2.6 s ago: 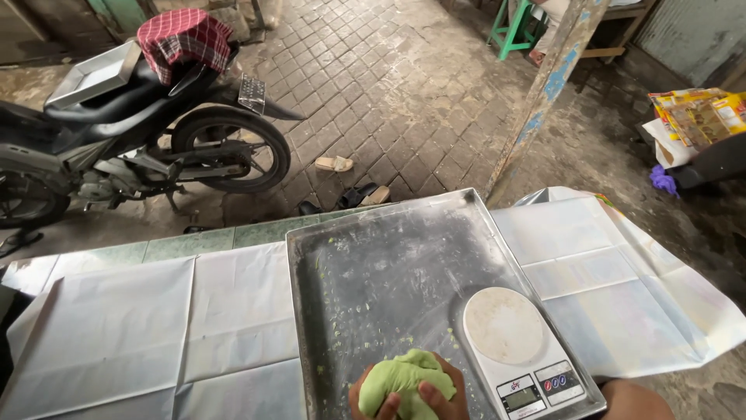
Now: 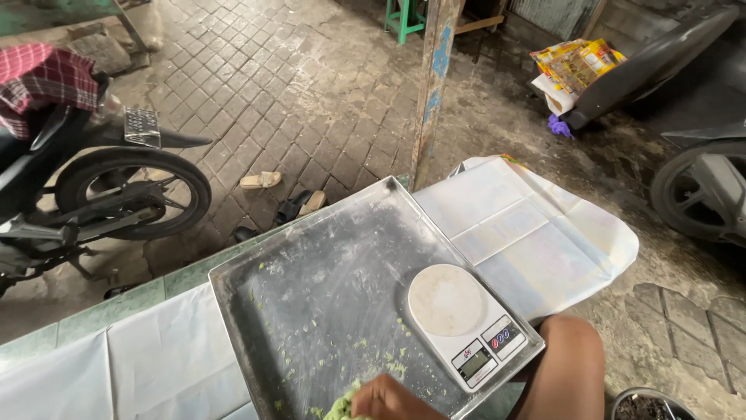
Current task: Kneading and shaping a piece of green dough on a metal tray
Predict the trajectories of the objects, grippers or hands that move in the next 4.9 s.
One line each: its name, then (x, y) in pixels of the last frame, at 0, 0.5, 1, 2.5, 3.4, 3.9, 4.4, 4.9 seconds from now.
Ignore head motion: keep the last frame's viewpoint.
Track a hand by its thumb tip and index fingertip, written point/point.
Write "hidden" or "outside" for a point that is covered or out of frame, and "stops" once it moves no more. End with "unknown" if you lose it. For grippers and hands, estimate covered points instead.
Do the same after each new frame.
green dough: (345, 408) (348, 410) (376, 406) (378, 411) (354, 397) (363, 392) (392, 400) (360, 397)
right hand: (353, 405)/(376, 419) (364, 413)/(373, 363) outside/(380, 408) (380, 392)/(393, 406) (366, 381)/(363, 337) (376, 387)/(380, 380) (396, 363)/(391, 368) (379, 363)/(378, 329)

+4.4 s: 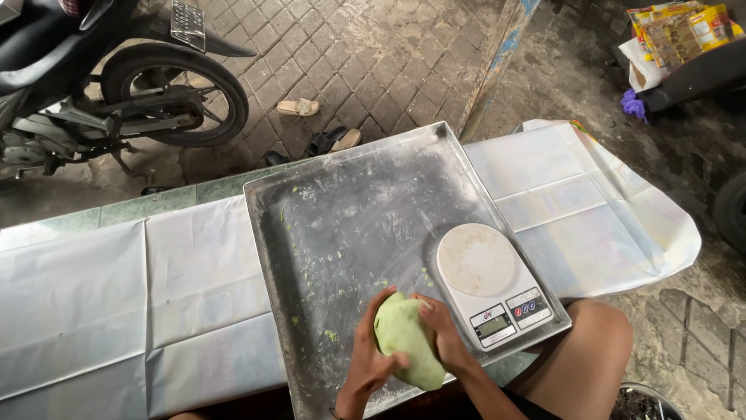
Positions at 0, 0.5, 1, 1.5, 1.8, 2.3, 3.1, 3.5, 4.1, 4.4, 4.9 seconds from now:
green dough: (408, 339) (374, 330) (382, 332) (387, 325) (376, 337) (345, 326) (396, 336) (403, 342) (374, 305) (392, 313) (408, 329)
left hand: (400, 354)/(395, 293) (348, 327)/(364, 316) (377, 355)/(353, 338) (359, 325)/(350, 283) (376, 361)/(371, 296) (323, 330)/(316, 320) (365, 316)/(374, 291) (407, 337)/(398, 318) (364, 313)/(353, 318) (368, 310)/(384, 298) (371, 307)/(389, 284)
right hand: (417, 307)/(409, 311) (403, 303)/(406, 271) (394, 334)/(400, 317) (386, 341)/(387, 327) (386, 326)/(369, 331) (391, 341)/(401, 289) (397, 326)/(398, 324) (406, 303)/(393, 306) (393, 316)/(400, 278) (409, 306)/(408, 315) (438, 304)/(407, 306)

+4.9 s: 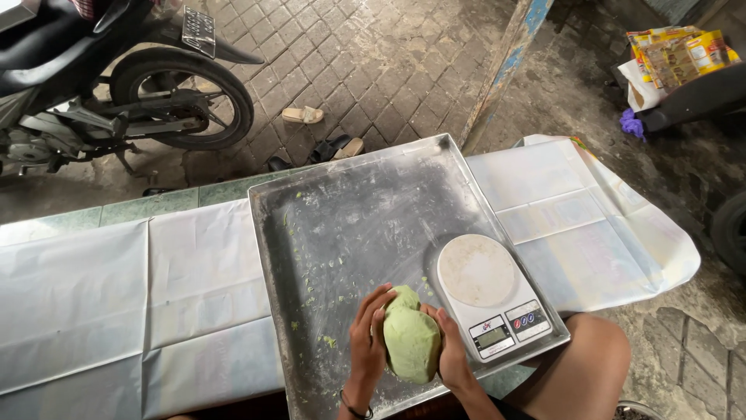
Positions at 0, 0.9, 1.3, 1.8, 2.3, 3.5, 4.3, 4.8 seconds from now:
green dough: (410, 336) (367, 315) (386, 328) (397, 345) (396, 340) (409, 334) (383, 329) (394, 331)
left hand: (374, 313)/(392, 291) (370, 309)/(349, 309) (392, 327)/(395, 319) (382, 321)/(381, 295) (369, 313)/(367, 308) (365, 310)/(382, 300) (381, 317)/(356, 311) (387, 329)/(393, 318)
right hand: (440, 313)/(409, 313) (427, 326)/(436, 290) (401, 317)/(403, 312) (410, 317)/(418, 336) (415, 301)/(419, 263) (415, 324)/(404, 320) (403, 322)/(416, 287) (401, 316)/(401, 333)

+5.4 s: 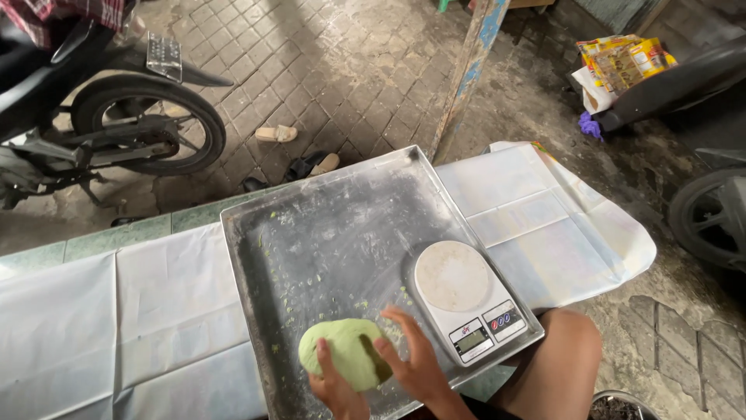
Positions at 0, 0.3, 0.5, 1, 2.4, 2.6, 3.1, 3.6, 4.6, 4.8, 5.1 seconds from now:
green dough: (345, 352) (359, 347) (370, 347) (381, 352) (377, 342) (359, 334) (371, 351) (365, 364) (359, 360) (370, 353) (377, 349)
left hand: (320, 343)/(321, 346) (336, 343)/(340, 345) (334, 328)/(372, 323) (364, 359)/(374, 317) (353, 321)/(358, 305) (343, 317)/(339, 312) (363, 343)/(369, 328) (327, 363)/(312, 341) (346, 347)/(345, 345) (352, 342)/(360, 339) (352, 327)/(355, 335)
right hand: (374, 345)/(376, 313) (373, 345)/(376, 319) (366, 357)/(374, 344) (395, 345)/(381, 341) (370, 336)/(365, 331) (386, 332)/(368, 305) (363, 341)/(362, 319) (360, 370)/(363, 338) (346, 368)/(360, 353) (358, 350)/(374, 345) (377, 359)/(375, 331)

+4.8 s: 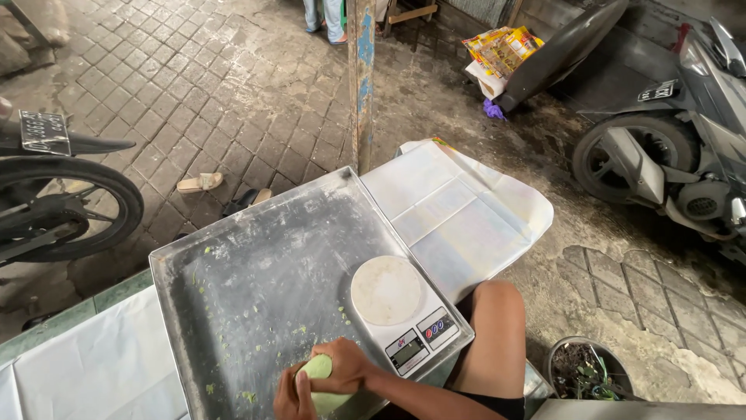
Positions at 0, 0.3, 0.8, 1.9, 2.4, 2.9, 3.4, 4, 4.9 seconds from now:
green dough: (321, 380) (328, 374) (318, 380) (323, 379) (331, 381) (324, 397) (318, 405) (324, 383) (326, 378)
left hand: (302, 375)/(311, 369) (303, 360)/(309, 366) (300, 356)/(322, 358) (310, 370)/(309, 354) (307, 373)/(317, 372) (301, 379)/(316, 365) (278, 379)/(302, 360) (282, 382)/(304, 362) (325, 360)/(324, 349)
right hand: (304, 383)/(322, 371) (320, 385)/(317, 358) (329, 411)/(304, 360) outside/(312, 341) (308, 377)/(321, 351) (312, 413)/(331, 381) outside/(327, 384) (323, 408)/(325, 361) (319, 349)/(324, 359)

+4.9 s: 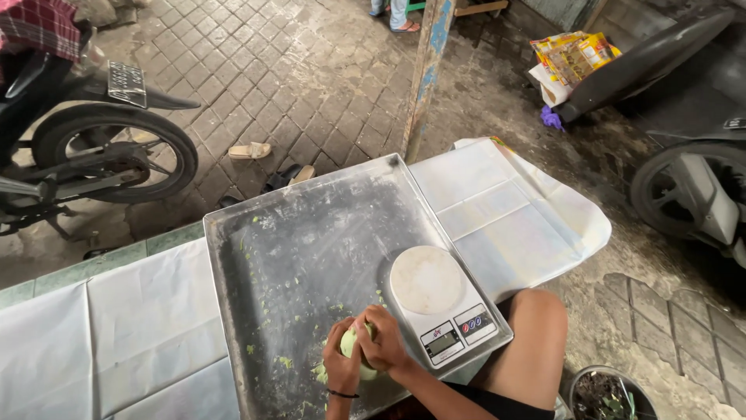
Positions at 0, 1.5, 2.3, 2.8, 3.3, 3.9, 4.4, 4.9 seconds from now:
green dough: (359, 350) (369, 337) (375, 345) (364, 356) (358, 364) (351, 373) stops
left hand: (359, 333)/(359, 323) (351, 328)/(354, 311) (343, 327)/(364, 314) (342, 339)/(346, 335) (341, 341)/(344, 337) (344, 344)/(341, 343) (336, 346)/(338, 343) (339, 348)/(340, 343)
right hand: (358, 321)/(361, 331) (349, 339)/(376, 316) (374, 342)/(383, 315) (363, 356)/(371, 326) (373, 344)/(366, 331) (358, 353)/(358, 348) (415, 326)/(405, 326) (459, 305)/(446, 302)

